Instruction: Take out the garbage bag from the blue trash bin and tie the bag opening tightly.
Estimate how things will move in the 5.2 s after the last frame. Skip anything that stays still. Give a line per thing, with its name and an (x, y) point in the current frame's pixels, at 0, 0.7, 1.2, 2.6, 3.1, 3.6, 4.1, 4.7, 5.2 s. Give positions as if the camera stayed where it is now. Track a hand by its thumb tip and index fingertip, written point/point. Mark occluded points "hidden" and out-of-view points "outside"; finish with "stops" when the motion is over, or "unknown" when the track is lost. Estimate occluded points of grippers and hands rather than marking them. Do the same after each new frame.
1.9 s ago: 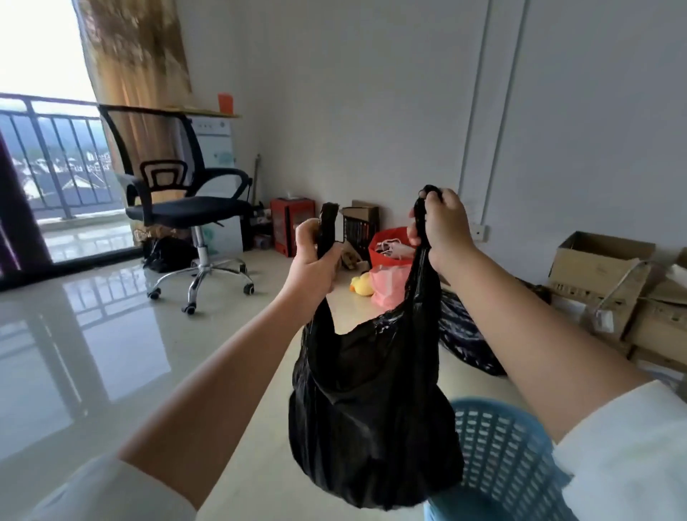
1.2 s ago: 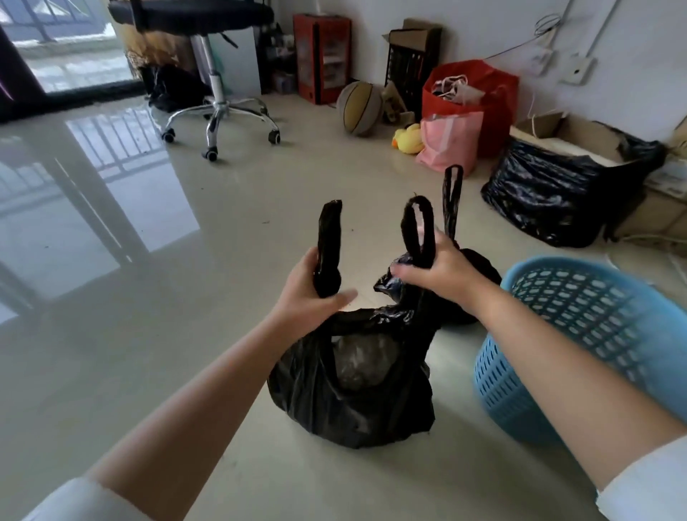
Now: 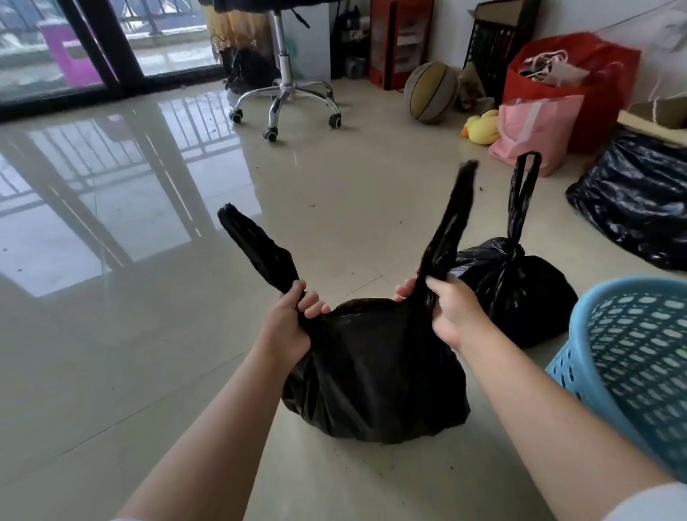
black garbage bag: (376, 371) (368, 398) (373, 391) (368, 392) (370, 403) (367, 409) (372, 414) (373, 415) (377, 418)
left hand: (303, 280)/(304, 290) (328, 286)/(346, 322) (350, 329)/(347, 324) (271, 264)/(285, 297) (274, 313)/(270, 340) (280, 324)/(259, 329) (311, 315)/(328, 327) (313, 317)/(310, 329) (361, 326)/(372, 342)
right hand: (417, 279)/(412, 278) (361, 333)/(365, 350) (377, 317)/(382, 326) (405, 263)/(412, 266) (463, 299)/(468, 310) (424, 323)/(426, 321) (418, 304)/(406, 314) (415, 313)/(406, 326) (417, 313)/(407, 319)

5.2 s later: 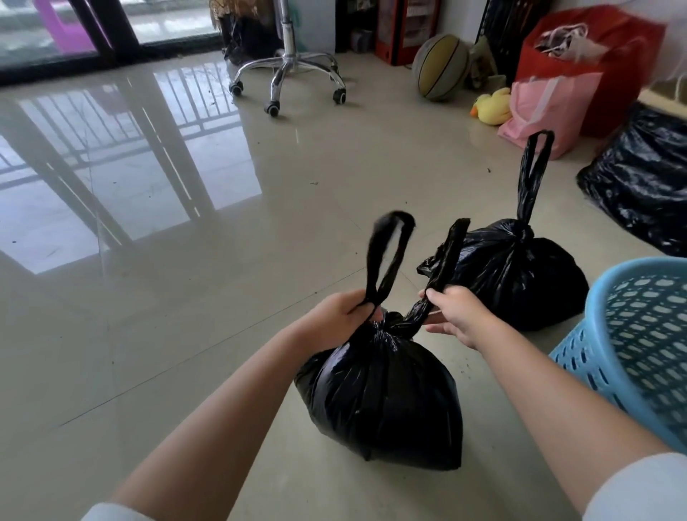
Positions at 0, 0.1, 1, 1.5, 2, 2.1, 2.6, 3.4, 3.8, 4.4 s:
black garbage bag: (382, 395) (382, 393) (384, 403) (360, 415) (399, 353) (381, 340) (370, 362) (402, 405) stops
left hand: (368, 303)/(379, 319) (378, 306)/(390, 317) (391, 325)/(370, 334) (369, 319)/(365, 339) (344, 286)/(358, 293) (340, 284)/(351, 284) (354, 322)/(352, 322) (362, 342)/(349, 333) (359, 316)/(360, 306) (365, 333)/(382, 324)
right hand: (425, 292)/(414, 297) (426, 291)/(417, 297) (428, 305)/(425, 302) (401, 335)/(392, 340) (375, 283)/(392, 308) (373, 301)/(384, 329) (383, 360)/(405, 384) (395, 337)/(381, 336) (390, 333)/(391, 350) (401, 343)/(406, 352)

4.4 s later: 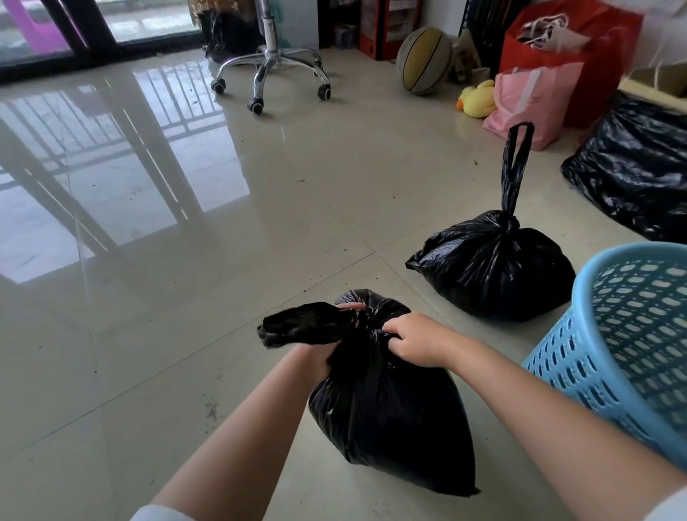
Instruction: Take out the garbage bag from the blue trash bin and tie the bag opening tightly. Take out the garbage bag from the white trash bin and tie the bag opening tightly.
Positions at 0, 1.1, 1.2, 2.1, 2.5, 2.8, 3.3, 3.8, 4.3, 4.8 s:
black garbage bag: (392, 406) (383, 418) (377, 418) (358, 416) (379, 369) (396, 328) (402, 335) (370, 278) hidden hidden
black garbage bag: (494, 267) (494, 267) (494, 267) (494, 267) (494, 267) (492, 263) (493, 262) (466, 208) hidden hidden
left hand: (353, 330)/(370, 320) (363, 335)/(369, 323) (363, 322)/(364, 323) (320, 289)/(317, 318) (397, 189)/(386, 195) (415, 169)/(412, 169) (399, 195)/(402, 199) (358, 110)/(364, 134) unknown
right hand: (390, 338)/(395, 347) (379, 344)/(364, 342) (378, 336)/(365, 335) (393, 366)/(396, 364) (490, 202)/(489, 209) (492, 183)/(512, 171) (467, 164)/(488, 170) (495, 57)/(495, 78) unknown

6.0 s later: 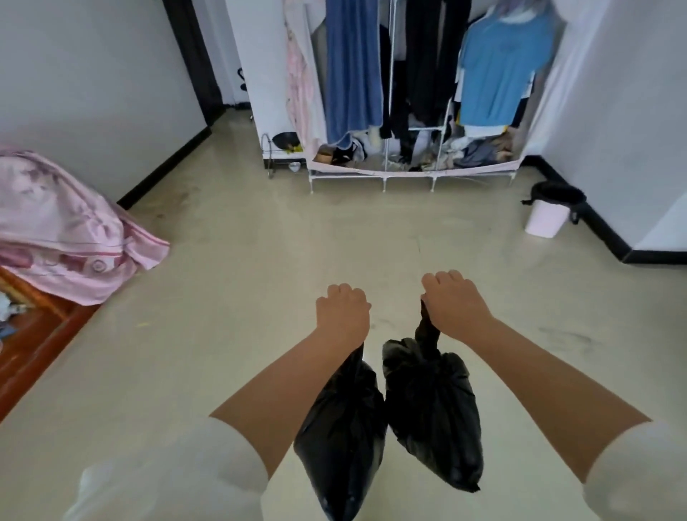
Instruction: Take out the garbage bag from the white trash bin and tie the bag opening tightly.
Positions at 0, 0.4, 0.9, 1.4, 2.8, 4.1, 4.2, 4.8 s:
black garbage bag: (341, 435) (410, 308) (465, 224) (485, 191) (473, 209) stops
black garbage bag: (435, 410) (466, 272) (515, 205) (527, 181) (498, 207) stops
left hand: (363, 299)/(351, 298) (442, 197)/(430, 202) (491, 138)/(481, 143) (508, 125)/(501, 127) (507, 163)/(505, 161) (561, 203)/(554, 207) (560, 203)/(553, 207) (550, 197)/(550, 197)
right hand: (424, 289)/(427, 283) (482, 187)/(482, 185) (531, 126)/(530, 128) (541, 115)/(541, 119) (529, 161)/(526, 160) (568, 209)/(570, 203) (566, 207)/(570, 202) (561, 203)/(567, 201)

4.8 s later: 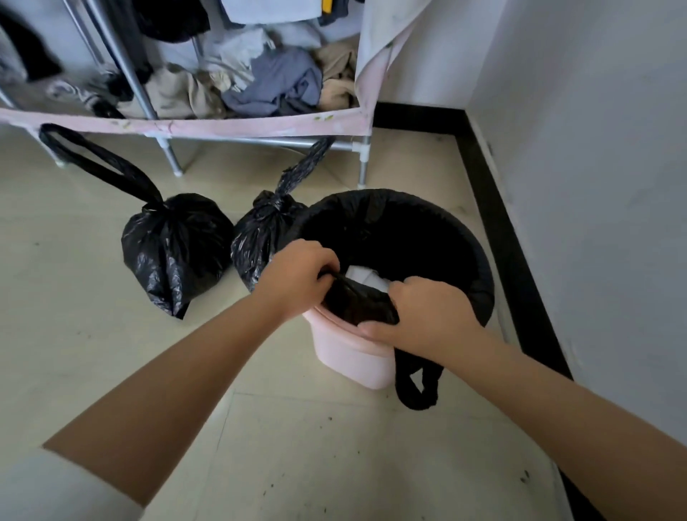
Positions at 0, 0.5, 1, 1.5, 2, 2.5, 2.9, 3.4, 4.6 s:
black garbage bag: (389, 269) (391, 271) (381, 258) (395, 261) (392, 256) (384, 177) (235, 154) outside (22, 409)
left hand: (326, 269)/(337, 265) (324, 257)/(327, 268) (253, 225)/(266, 216) (316, 180)/(336, 169) (335, 150)/(338, 150) outside unknown
right hand: (355, 319)/(392, 305) (423, 292)/(426, 299) (503, 276)/(502, 248) (514, 182)/(496, 161) (543, 176)/(548, 168) outside unknown

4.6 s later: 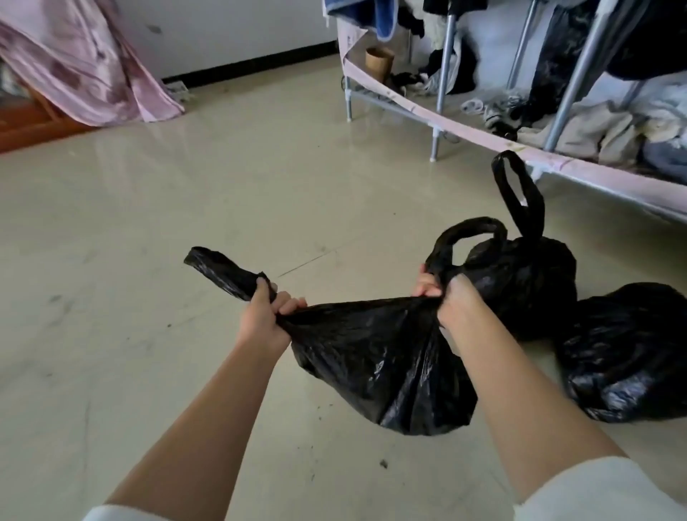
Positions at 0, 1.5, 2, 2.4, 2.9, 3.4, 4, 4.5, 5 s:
black garbage bag: (386, 363) (360, 405) (363, 402) (365, 392) (360, 407) (355, 391) (362, 409) (365, 404) (357, 452)
left hand: (266, 273)/(278, 292) (322, 308)/(322, 341) (342, 354)/(337, 344) (315, 309)/(306, 302) (331, 306)/(339, 324) (255, 322)/(255, 354) (229, 341)/(257, 357) (326, 341)/(339, 350) (348, 357)/(339, 358)
right hand: (427, 269)/(426, 272) (345, 351)/(354, 360) (369, 334)/(369, 340) (366, 312)/(352, 313) (391, 271)/(382, 280) (458, 291)/(459, 315) (463, 322)/(453, 336) (416, 308)/(404, 325) (392, 335)/(394, 356)

